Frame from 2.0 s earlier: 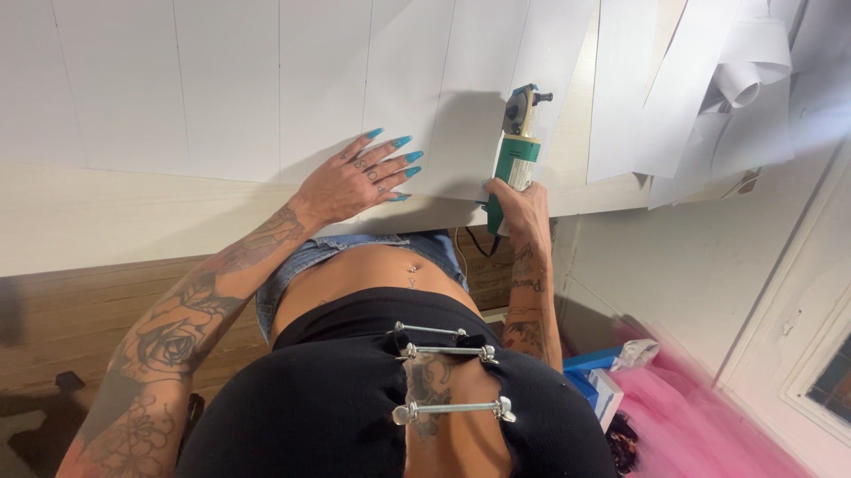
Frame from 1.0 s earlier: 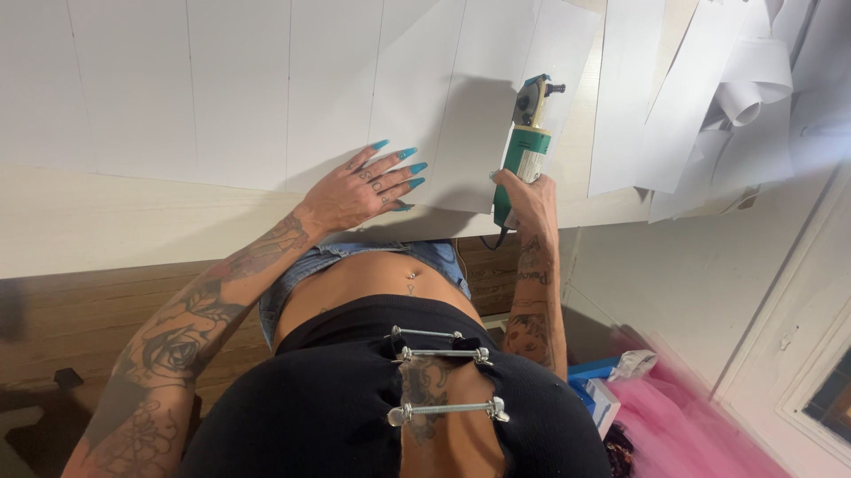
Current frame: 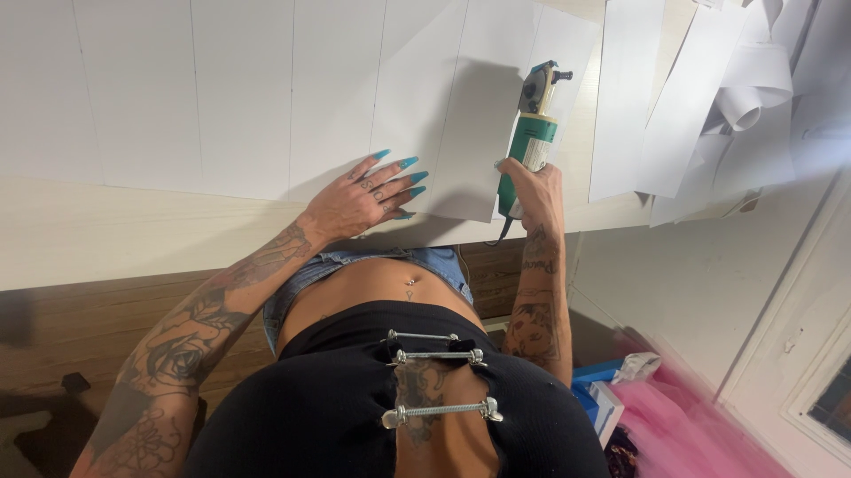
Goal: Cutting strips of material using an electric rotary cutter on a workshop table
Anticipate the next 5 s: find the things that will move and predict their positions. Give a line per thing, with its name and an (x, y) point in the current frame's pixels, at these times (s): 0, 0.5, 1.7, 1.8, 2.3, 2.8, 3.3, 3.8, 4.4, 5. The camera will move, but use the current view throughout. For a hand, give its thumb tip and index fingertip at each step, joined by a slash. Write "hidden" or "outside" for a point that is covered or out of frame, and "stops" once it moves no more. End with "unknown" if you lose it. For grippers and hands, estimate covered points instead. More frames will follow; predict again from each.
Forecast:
green electric rotary cutter: (529, 139) (533, 130) (541, 109) (542, 108) (545, 97) (547, 86) (552, 67) (656, 167) (525, 303) (444, 282)
left hand: (404, 214)/(414, 193) (404, 215)/(415, 193) (406, 216)/(417, 194) (405, 216)/(416, 195) (403, 215)/(415, 194) (404, 216)/(415, 193) (402, 215)/(416, 193) (414, 217)/(424, 193) (397, 208)/(406, 175) (393, 208)/(408, 181)
right hand: (503, 172)/(518, 176) (501, 162)/(515, 166) (505, 138)/(520, 147) (506, 138)/(519, 146) (511, 127)/(519, 138) (518, 119)/(529, 127) (521, 98)/(528, 111) (613, 187)/(616, 180) (493, 328)/(505, 311) (421, 302)/(438, 288)

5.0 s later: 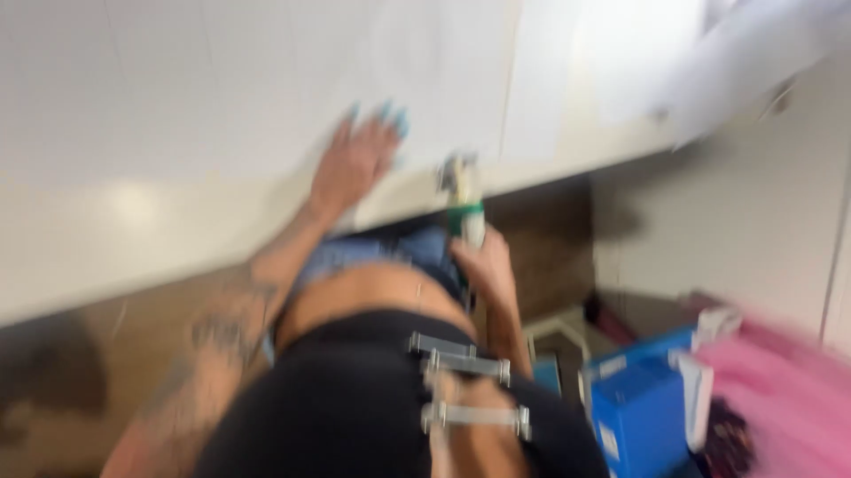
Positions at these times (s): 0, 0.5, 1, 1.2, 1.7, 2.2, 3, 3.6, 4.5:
left hand: (400, 152)/(409, 123) (399, 157)/(404, 137) (392, 160)/(404, 124) stops
right hand: (445, 240)/(461, 232) (432, 238)/(454, 232) (443, 248)/(460, 243) (449, 243)/(461, 243) (443, 247)/(456, 248) (441, 242)/(454, 247) (443, 243)/(458, 248) (441, 242)/(454, 248) (441, 238)/(453, 242)

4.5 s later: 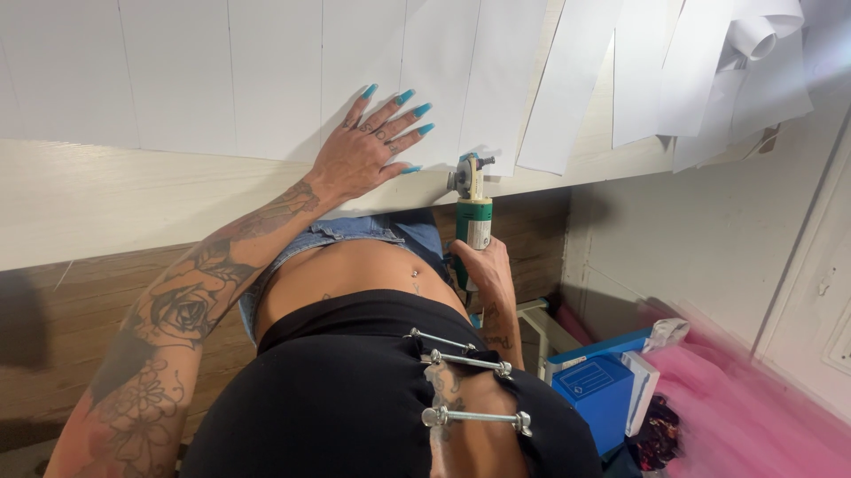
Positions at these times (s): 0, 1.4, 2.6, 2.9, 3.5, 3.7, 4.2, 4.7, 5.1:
green electric rotary cutter: (472, 219) (474, 197) (479, 202) (476, 225) (512, 250) (519, 254) (549, 246) (605, 219) (600, 221)
large white sheet with ruled lines: (270, 78) (270, 78) (263, 61) (264, 46) (255, 14) (250, 16) (198, 41) (273, 59) (331, 45)
left hand: (409, 165)/(427, 128) (411, 166)/(425, 131) (395, 136)/(412, 87) (396, 129)/(412, 78) (339, 100)/(297, 32) (320, 102)/(270, 42) (204, 86)/(177, 9) (399, 110)/(344, 55) (438, 130)/(407, 54)
right hand: (455, 248)/(466, 253) (446, 226)/(459, 231) (456, 233)/(464, 234) (459, 256)/(468, 258) (484, 275)/(495, 273) (492, 276)/(502, 273) (531, 275)/(535, 269) (589, 250)/(595, 245) (588, 249)/(591, 243)

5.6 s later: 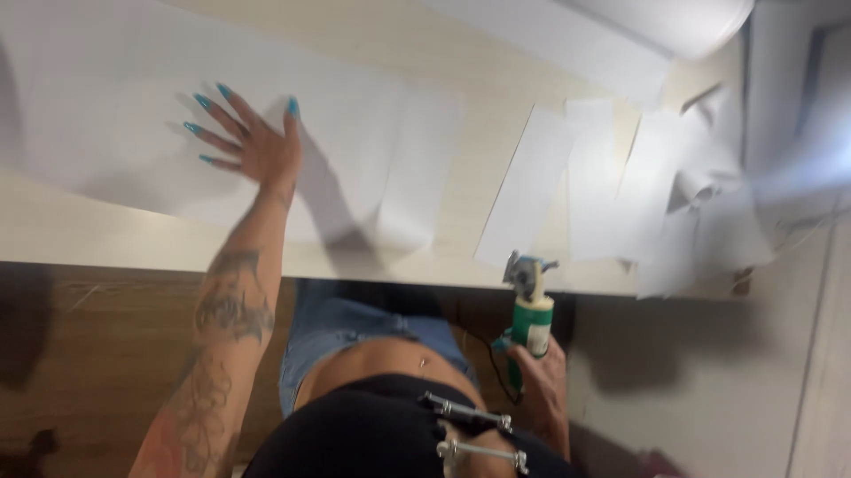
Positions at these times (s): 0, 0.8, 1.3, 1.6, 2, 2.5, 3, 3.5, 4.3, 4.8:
green electric rotary cutter: (531, 323) (409, 318) (415, 311) (410, 287) (441, 305) (440, 286) (433, 281) (433, 270) (432, 257) (434, 263)
large white sheet with ruled lines: (219, 126) (213, 90) (270, 103) (278, 102) (272, 90) (283, 92) (282, 108) (268, 113) stops
left hand: (295, 112)/(230, 99) (329, 229)/(348, 178) (364, 183)/(382, 165) (370, 171)/(386, 162) (362, 242)/(385, 202) (373, 230)/(395, 201) (372, 225)/(395, 201) (386, 192)/(406, 161) (380, 191)/(398, 155) (378, 194)/(398, 157)
right hand: (511, 353)/(515, 344) (375, 349)/(399, 344) (388, 340)/(407, 335) (387, 316)/(407, 313) (415, 329)/(431, 331) (414, 311)/(430, 312) (406, 305)/(426, 309) (403, 290)/(422, 298) (407, 278)/(419, 289) (410, 280)/(425, 296)

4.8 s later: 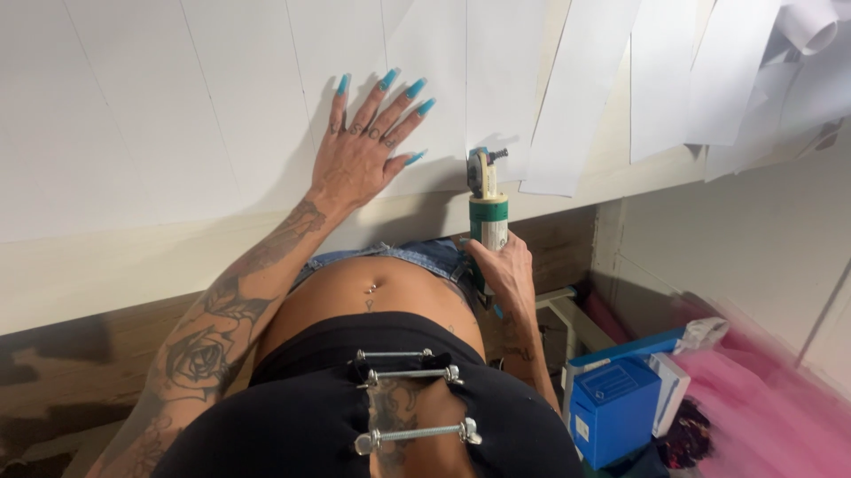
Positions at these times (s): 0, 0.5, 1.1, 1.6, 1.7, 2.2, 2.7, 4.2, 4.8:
green electric rotary cutter: (488, 216) (488, 217) (489, 214) (491, 210) (490, 211) (490, 204) (489, 198) (487, 184) (490, 177)
right hand: (468, 243)/(485, 253) (471, 244)/(488, 255) (471, 243)/(489, 253) (471, 238)/(490, 249) (471, 237)/(489, 248) (470, 232)/(487, 241) (469, 226)/(484, 236) (467, 213)/(483, 223) (464, 213)/(484, 217)

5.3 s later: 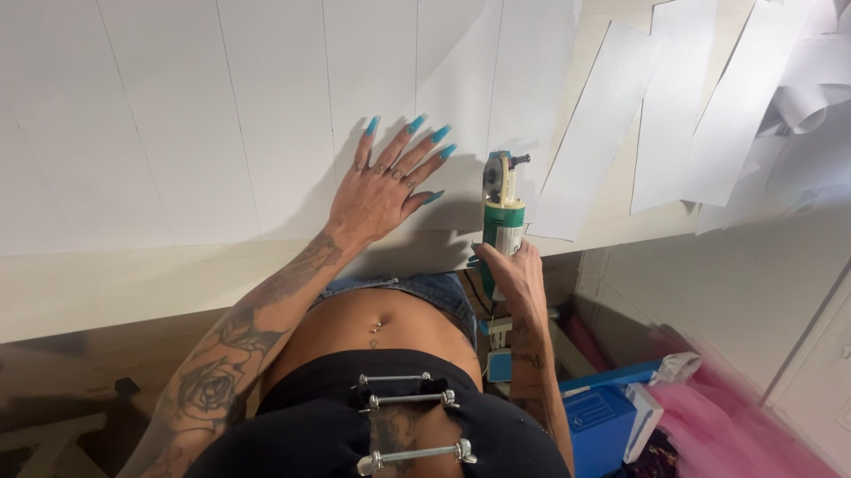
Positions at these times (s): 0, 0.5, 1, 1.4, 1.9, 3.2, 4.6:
green electric rotary cutter: (503, 223) (504, 216) (504, 210) (505, 204) (505, 200) (506, 181) (508, 160)
right hand: (473, 253)/(493, 254) (476, 247)/(493, 248) (476, 240)/(491, 238) (477, 236)/(491, 235) (474, 231)/(486, 232) (475, 213)/(490, 213) (464, 191)/(484, 194)

